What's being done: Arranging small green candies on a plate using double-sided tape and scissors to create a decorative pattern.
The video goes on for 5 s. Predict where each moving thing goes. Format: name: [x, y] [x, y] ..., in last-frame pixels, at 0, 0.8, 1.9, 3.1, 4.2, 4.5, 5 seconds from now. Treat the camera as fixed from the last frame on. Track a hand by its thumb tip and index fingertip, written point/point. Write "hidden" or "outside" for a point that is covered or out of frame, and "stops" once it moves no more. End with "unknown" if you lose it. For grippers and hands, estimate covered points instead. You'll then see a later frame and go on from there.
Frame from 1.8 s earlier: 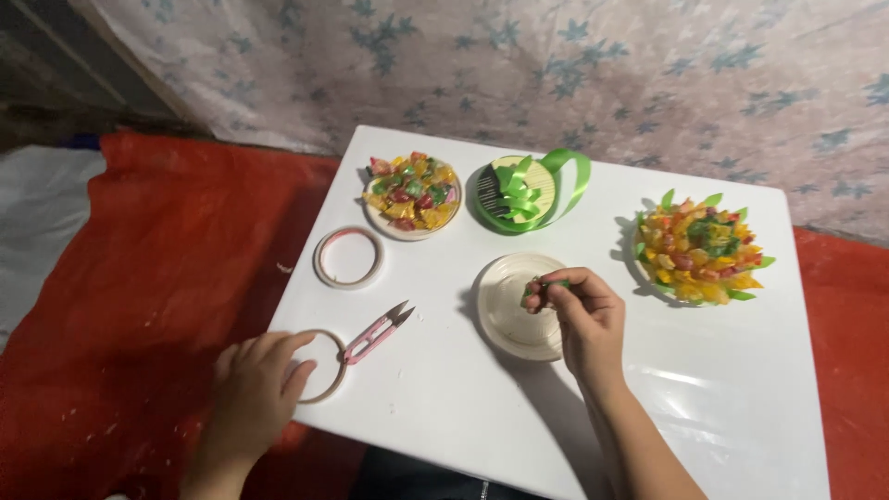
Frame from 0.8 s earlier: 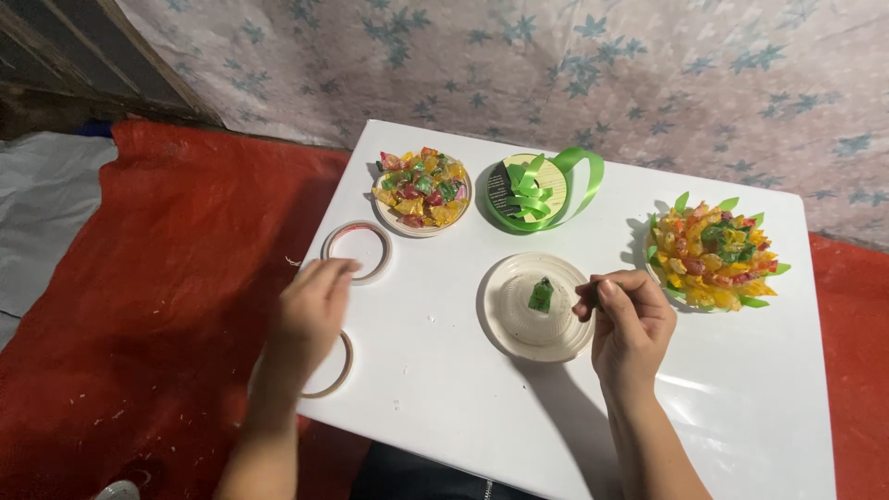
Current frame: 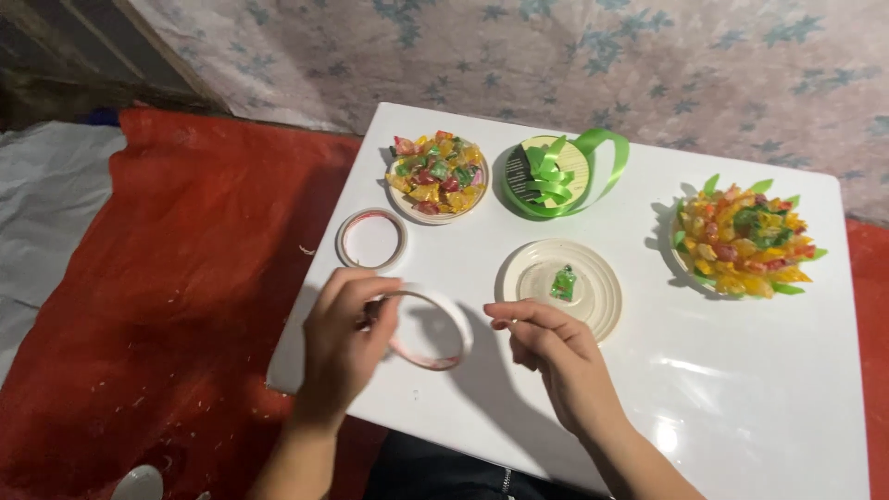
thin white tape roll: [421, 328] [491, 350] [512, 333] [535, 336] [521, 333] [464, 355] [399, 334]
pink thread snips: [368, 317] [458, 293] hidden [549, 390] [435, 350] [410, 341] [361, 302]
green wrapped candy: hidden [548, 384] hidden [577, 372] [563, 372] [517, 373] [574, 359]
left hand: [394, 296]/[397, 286] [474, 300]/[465, 316] [471, 316]/[482, 273] [546, 393]/[534, 432] [456, 403]/[471, 348] [429, 349]/[435, 333] [384, 314]/[368, 289]
right hand: [519, 328]/[491, 312] [520, 386]/[507, 380] [545, 363]/[537, 357] [569, 379]/[555, 374] [555, 380]/[535, 371] [505, 385]/[480, 356] [576, 358]/[568, 357]

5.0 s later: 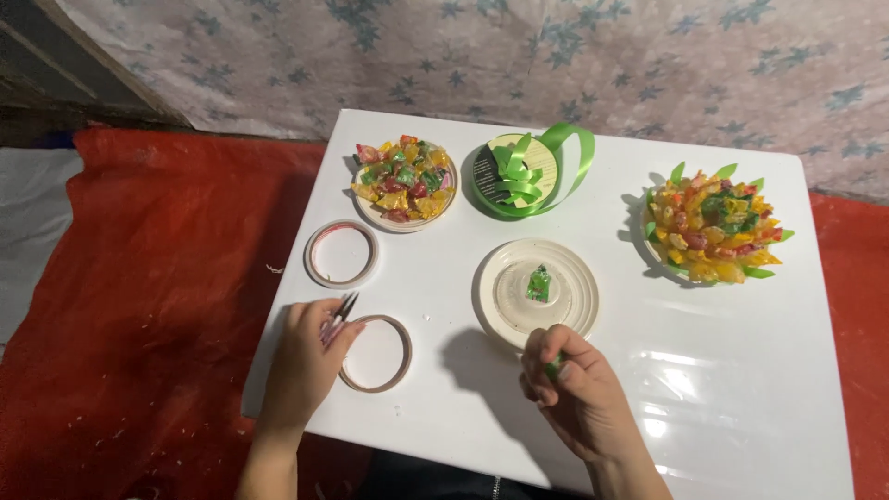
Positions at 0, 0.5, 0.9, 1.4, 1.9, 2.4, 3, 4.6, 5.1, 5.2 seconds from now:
pink thread snips: [336, 319] [325, 331] [316, 341] stops
green wrapped candy: [554, 367] [566, 361] [573, 362] [558, 370] [575, 363] [568, 355] [559, 346] hidden [700, 303] [698, 303]
left hand: [361, 330]/[343, 305] [379, 312]/[364, 290] [571, 395]/[585, 381] [556, 390]/[555, 395] [477, 351]/[475, 350] [436, 324]/[431, 283] [538, 356]/[547, 340] [442, 319]/[444, 297] [424, 328]/[431, 308] [418, 326]/[425, 307]
right hand: [555, 366]/[549, 364] [575, 367]/[550, 335] [570, 385]/[548, 328] [540, 394]/[533, 328] [575, 370]/[561, 341] [567, 362]/[561, 358] [548, 359]/[559, 345] outside [706, 311]/[715, 315] [703, 308]/[711, 315]

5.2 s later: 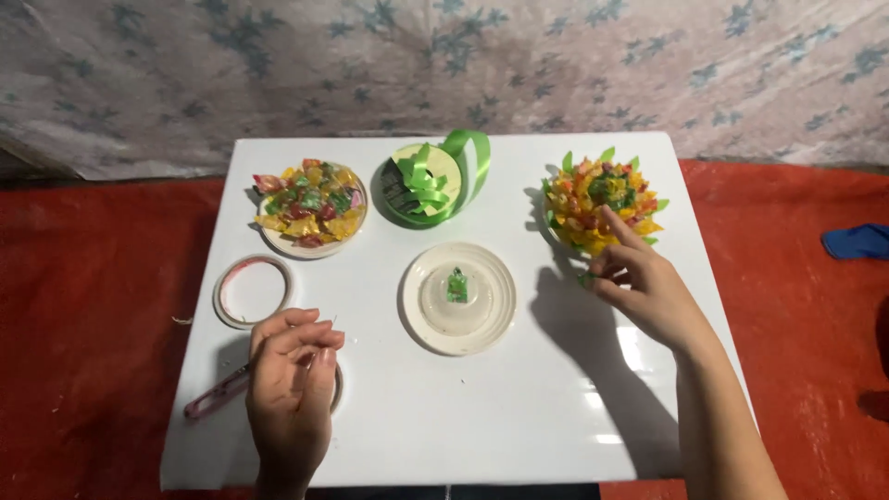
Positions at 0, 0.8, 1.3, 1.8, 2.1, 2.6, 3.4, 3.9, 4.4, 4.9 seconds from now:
green wrapped candy: [586, 279] [533, 306] [486, 328] [480, 334] [478, 335] [475, 334] [461, 347] [453, 355] [462, 337] [460, 350]
left hand: [323, 353]/[328, 333] [420, 346]/[425, 321] [468, 339]/[470, 332] [462, 339]/[464, 341] [463, 336]/[462, 340] [465, 341]/[462, 345] [453, 344]/[451, 347] [443, 345]/[439, 347] [442, 349]/[446, 341] [446, 351]/[450, 349]
right hand: [592, 283]/[599, 288] [541, 312]/[540, 302] [494, 338]/[495, 327] [477, 349]/[482, 332] [475, 351]/[482, 335] [480, 348]/[481, 338] [469, 341]/[466, 343] [462, 350]/[458, 349] [477, 341]/[477, 341] [474, 350]/[472, 352]

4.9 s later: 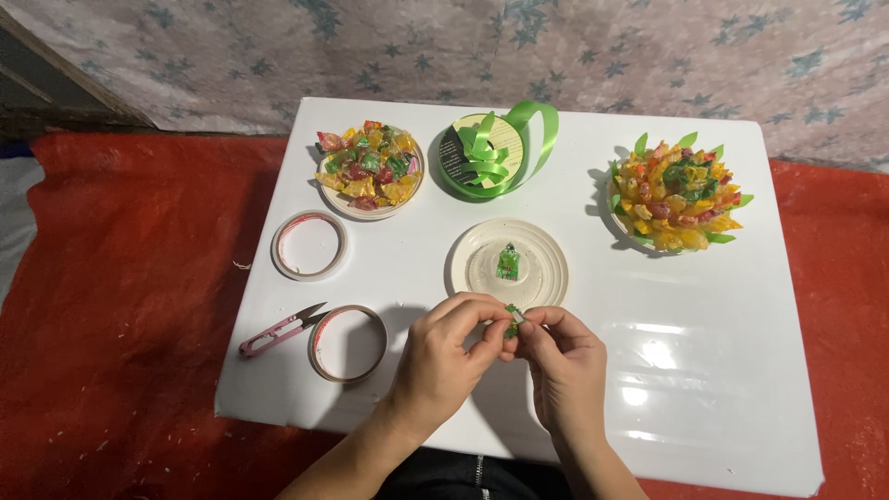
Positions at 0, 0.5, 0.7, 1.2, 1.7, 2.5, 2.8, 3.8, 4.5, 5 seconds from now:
green wrapped candy: [511, 321] [511, 317] [507, 322] [505, 327] [504, 329] [545, 304] [579, 299] [472, 323] [485, 335] [504, 314]
left hand: [498, 319]/[504, 317] [496, 316]/[499, 319] [493, 320]/[494, 329] [488, 321]/[492, 330] [492, 322]/[495, 326] [480, 349]/[482, 361] [472, 392]/[476, 377] [465, 325]/[463, 318] [487, 333]/[485, 328] [506, 310]/[501, 307]
right hand: [524, 323]/[522, 325] [519, 324]/[519, 323] [516, 328]/[516, 331] [513, 329]/[513, 337] [513, 329]/[513, 337] [562, 310]/[562, 308] [597, 298]/[594, 301] [503, 304]/[540, 251] [510, 297]/[521, 237] [512, 296]/[520, 238]

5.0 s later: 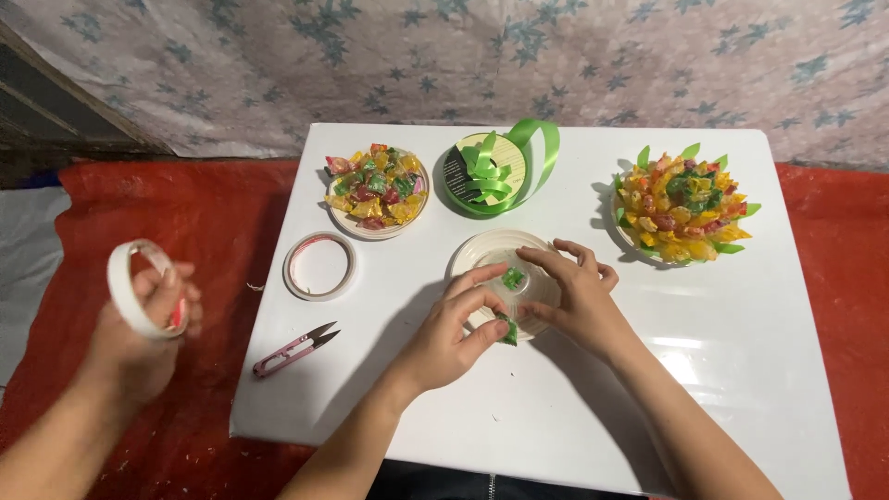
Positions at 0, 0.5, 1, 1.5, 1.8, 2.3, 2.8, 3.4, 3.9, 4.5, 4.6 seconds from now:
green wrapped candy: [508, 332] [518, 344] [511, 350] [492, 279] [507, 283] stops
left hand: [511, 327]/[506, 324] [519, 342]/[516, 335] [516, 349]/[513, 341] [493, 281]/[494, 272] [505, 283]/[506, 278] stops
right hand: [518, 313]/[524, 255] [522, 306]/[525, 253] [515, 294]/[520, 271] [518, 284]/[521, 268] [519, 284]/[520, 269] [520, 283]/[522, 269] [520, 284]/[521, 266] [522, 286]/[521, 262] [513, 291]/[520, 261] stops

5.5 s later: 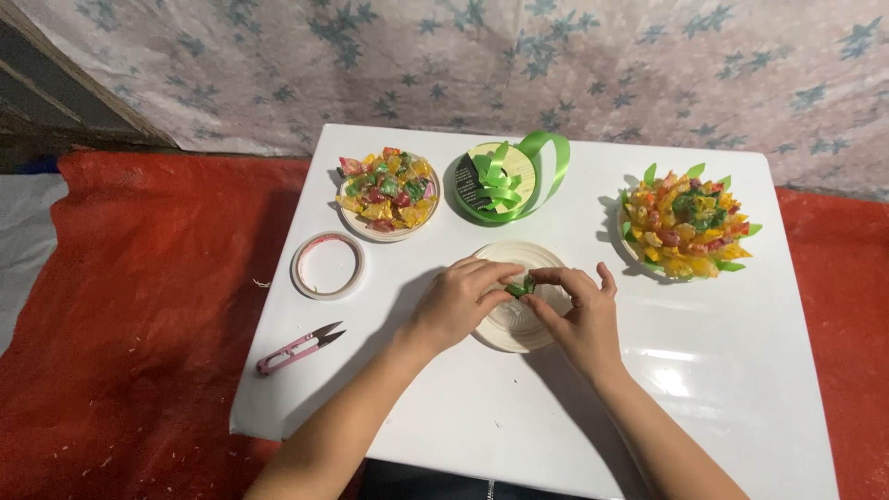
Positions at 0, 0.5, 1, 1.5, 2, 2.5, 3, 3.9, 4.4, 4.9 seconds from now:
white tape roll with red core: [328, 265] [328, 265] [328, 265] [328, 265] [328, 265] [336, 264] [434, 337] [712, 343] [609, 338] [533, 358]
left hand: [512, 290]/[518, 276] [505, 287]/[511, 265] [501, 287]/[506, 263] [504, 293]/[511, 277] [353, 255]/[363, 238] [345, 296]/[346, 288] [393, 343]/[409, 343] [555, 490]/[566, 412] [466, 381]/[454, 321] [530, 357]/[550, 336]
right hand: [525, 297]/[533, 275] [527, 297]/[537, 269] [529, 295]/[538, 270] [522, 312]/[536, 267] [535, 308]/[538, 263] [569, 279]/[572, 257] [506, 357]/[487, 319] [749, 422]/[731, 388] [649, 387]/[637, 382] [568, 372]/[558, 365]

